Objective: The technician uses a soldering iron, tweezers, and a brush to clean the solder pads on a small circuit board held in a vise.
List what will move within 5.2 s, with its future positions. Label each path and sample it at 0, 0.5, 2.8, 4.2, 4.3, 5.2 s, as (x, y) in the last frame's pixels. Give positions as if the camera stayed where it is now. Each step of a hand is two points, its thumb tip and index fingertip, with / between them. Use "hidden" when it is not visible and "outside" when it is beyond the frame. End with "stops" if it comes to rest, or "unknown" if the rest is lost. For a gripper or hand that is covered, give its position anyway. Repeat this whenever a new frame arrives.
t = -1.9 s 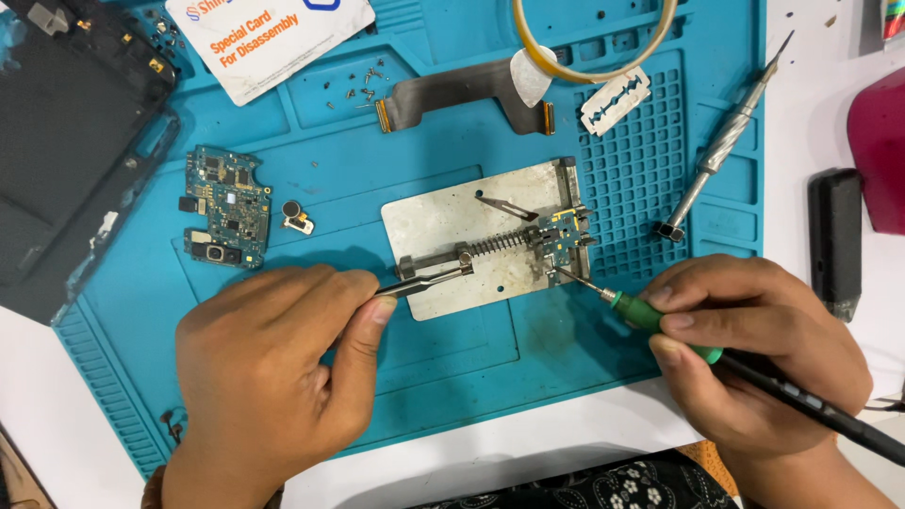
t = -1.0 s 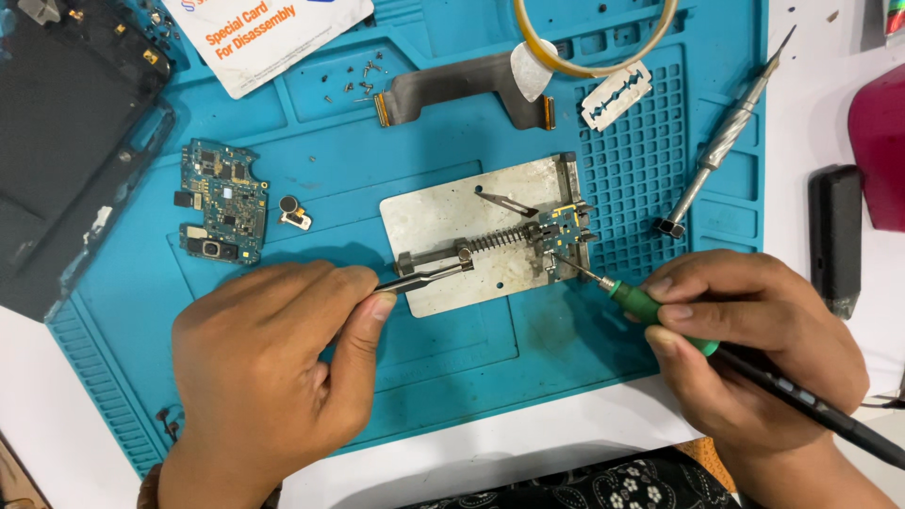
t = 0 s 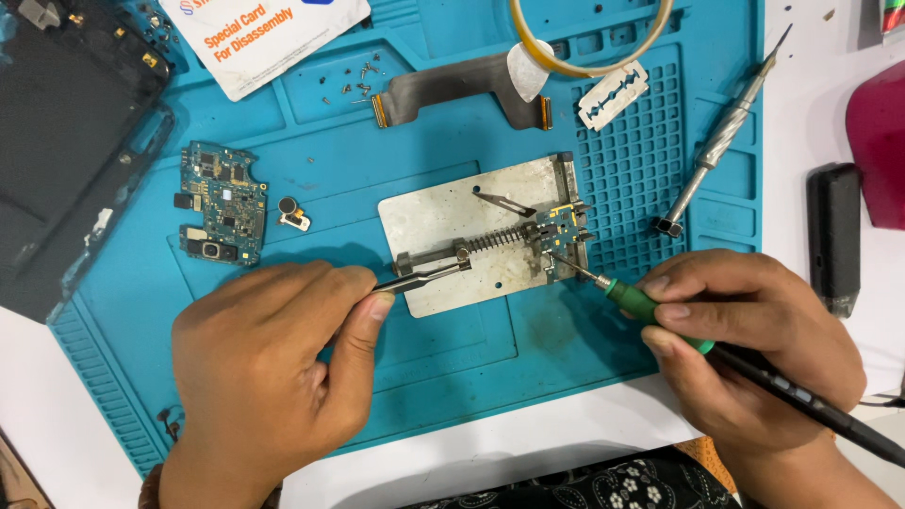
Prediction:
green-handled soldering iron: (701, 342) (704, 340) outside stops
metal tweezers: (394, 286) (395, 286) hidden hidden (330, 243) (366, 280)
right hand: (645, 333)/(671, 321) (652, 335)/(677, 315) outside (820, 433)/(821, 432) (814, 422)/(819, 434) (786, 384)/(792, 356)

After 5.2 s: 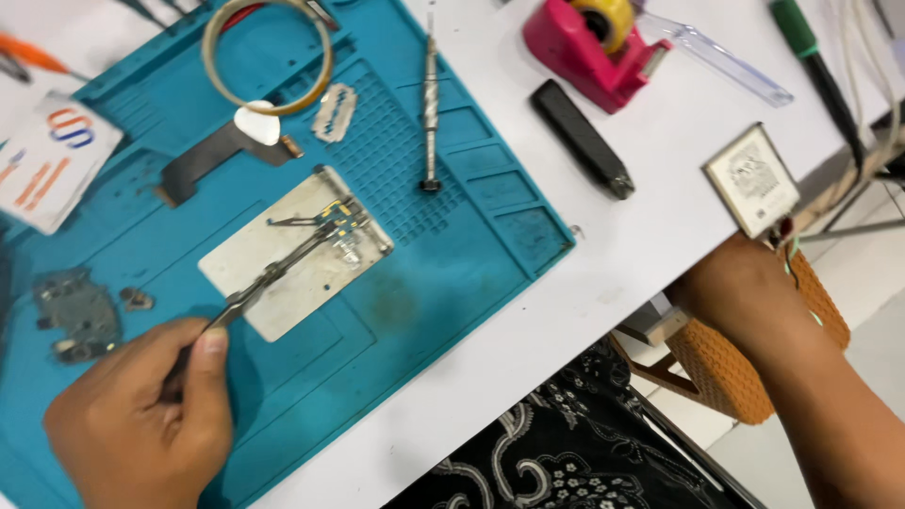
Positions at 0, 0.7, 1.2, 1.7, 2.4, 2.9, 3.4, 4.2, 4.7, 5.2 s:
metal tweezers: (218, 324) (213, 323) (206, 326) (207, 325) (207, 323) (197, 326) (195, 324) (217, 324) (230, 322) (197, 324)
syringe of yellow flux: hidden (812, 286) (671, 288) (555, 250) (458, 110) (375, 134) (387, 142) (426, 317) (414, 321) (414, 321)
clear purple toothbrush: (700, 47) (700, 47) (700, 47) (700, 47) (700, 47) (700, 47) (700, 47) (700, 47) (700, 47) (602, 172)
left hand: (217, 333)/(222, 343) (204, 338)/(223, 361) (199, 343)/(215, 362) (198, 342)/(222, 357) (194, 342)/(215, 354) (189, 337)/(206, 369) (184, 333)/(196, 381) (200, 340)/(221, 356) (218, 341)/(233, 341) (192, 339)/(210, 375)
right hand: (685, 281)/(683, 255) (772, 283)/(794, 295) (693, 302)/(650, 277) (554, 352)/(489, 280) (276, 109)/(316, 168) (202, 171)/(276, 193) (258, 175)/(275, 183) (334, 372)/(334, 350) (715, 75)/(719, 37) (563, 220)/(540, 206)

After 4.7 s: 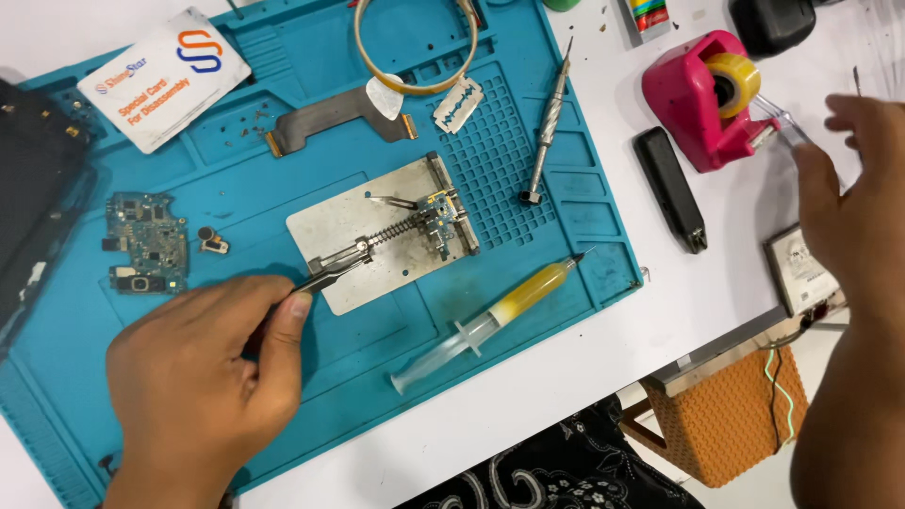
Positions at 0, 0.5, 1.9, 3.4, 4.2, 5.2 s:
metal tweezers: (308, 287) (289, 283) (302, 286) (284, 288) stops
syringe of yellow flux: (488, 322) (488, 322) (488, 322) (463, 182) stops
clear purple toothbrush: (789, 130) (719, 221) (836, 110) hidden hidden hidden
left hand: (298, 305)/(304, 307) (286, 297)/(287, 338) (289, 302)/(296, 311) (271, 300)/(269, 341) (272, 293)/(272, 333) (272, 294)/(275, 324)
right hand: (803, 153)/(816, 120) (668, 255)/(645, 238) (864, 143)/(858, 135) (504, 132)/(515, 175) (496, 166)/(518, 188) (487, 180)/(520, 194)

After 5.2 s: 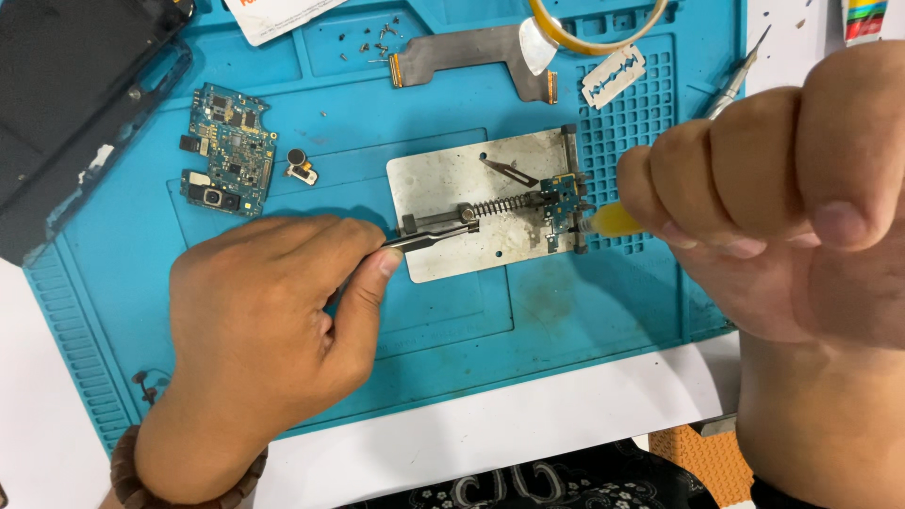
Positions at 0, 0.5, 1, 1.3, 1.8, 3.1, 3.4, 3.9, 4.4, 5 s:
syringe of yellow flux: (735, 191) (729, 192) (727, 189) (724, 189) (721, 189) (741, 178) stops
right hand: (836, 209)/(852, 236) (836, 197)/(847, 235) (825, 199)/(837, 234) (829, 206)/(838, 237) (838, 193)/(841, 235) (842, 194)/(853, 231) (839, 195)/(857, 228) (855, 177)/(860, 226) (856, 173)/(865, 227) (853, 168)/(862, 221)

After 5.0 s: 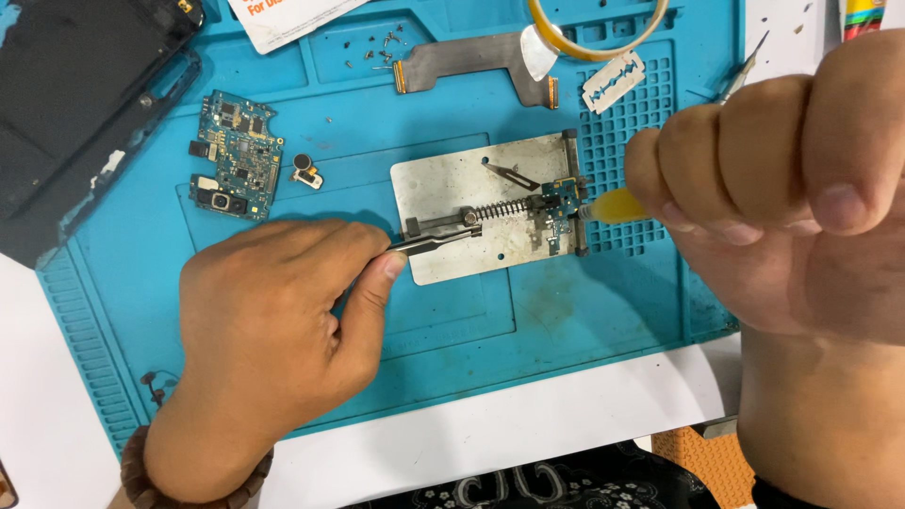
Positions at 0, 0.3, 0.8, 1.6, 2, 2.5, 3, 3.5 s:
metal tweezers: (402, 247) (403, 247) (403, 248) (401, 247) (402, 247) (402, 246) (426, 249) (389, 249)
syringe of yellow flux: (738, 177) (739, 178) (743, 183) (742, 197) (743, 198) (749, 198) outside outside
left hand: (389, 258)/(372, 299) (391, 257)/(373, 298) (392, 258)/(375, 294) (390, 257)/(376, 292) (394, 258)/(380, 292) (393, 257)/(380, 290) (412, 263)/(411, 277) (388, 262)/(378, 265)
right hand: (843, 172)/(852, 224) (848, 169)/(848, 222) (883, 164)/(842, 227) (871, 187)/(841, 246) (859, 191)/(826, 251) (864, 190)/(833, 250) outside outside

